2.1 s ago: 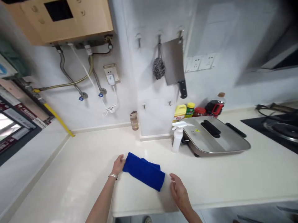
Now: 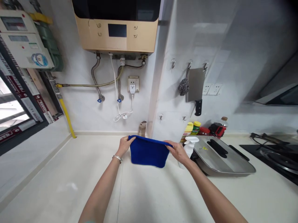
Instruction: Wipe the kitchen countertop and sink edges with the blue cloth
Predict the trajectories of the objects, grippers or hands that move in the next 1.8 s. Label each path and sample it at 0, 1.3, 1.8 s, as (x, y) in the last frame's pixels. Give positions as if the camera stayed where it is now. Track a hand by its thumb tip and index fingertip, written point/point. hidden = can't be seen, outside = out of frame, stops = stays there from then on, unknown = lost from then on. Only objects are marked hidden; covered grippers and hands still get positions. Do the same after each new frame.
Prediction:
blue cloth: (149, 152) (147, 186) (146, 183)
left hand: (135, 137)/(135, 141) (130, 168)/(131, 166) (140, 177)/(141, 168)
right hand: (166, 146)/(162, 143) (164, 175)/(163, 177) (162, 187)/(160, 177)

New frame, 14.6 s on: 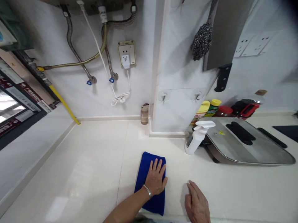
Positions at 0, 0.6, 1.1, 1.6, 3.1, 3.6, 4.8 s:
blue cloth: (151, 183) (172, 183) (170, 155) (170, 154) (172, 194) (195, 211) (197, 205)
left hand: (166, 179)/(166, 165) (190, 182)/(191, 169) (177, 148)/(176, 140) (179, 149)/(182, 142) (188, 192)/(194, 185) outside outside
right hand: (188, 196)/(187, 185) (197, 199)/(195, 188) (193, 197)/(192, 187) (192, 196)/(189, 184) outside outside outside

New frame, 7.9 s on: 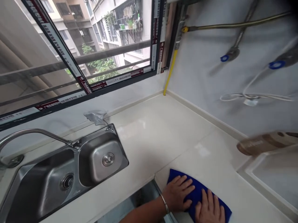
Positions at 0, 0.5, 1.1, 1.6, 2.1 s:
blue cloth: (197, 197) (153, 160) (141, 157) (143, 178) (142, 167)
left hand: (194, 205)/(196, 189) (150, 162)/(151, 151) (139, 160)/(137, 149) (143, 185)/(139, 171) (142, 174)/(138, 160)
right hand: (199, 205)/(206, 192) (157, 160)/(156, 149) (145, 156)/(142, 146) (149, 173)/(143, 164) (147, 164)/(141, 155)

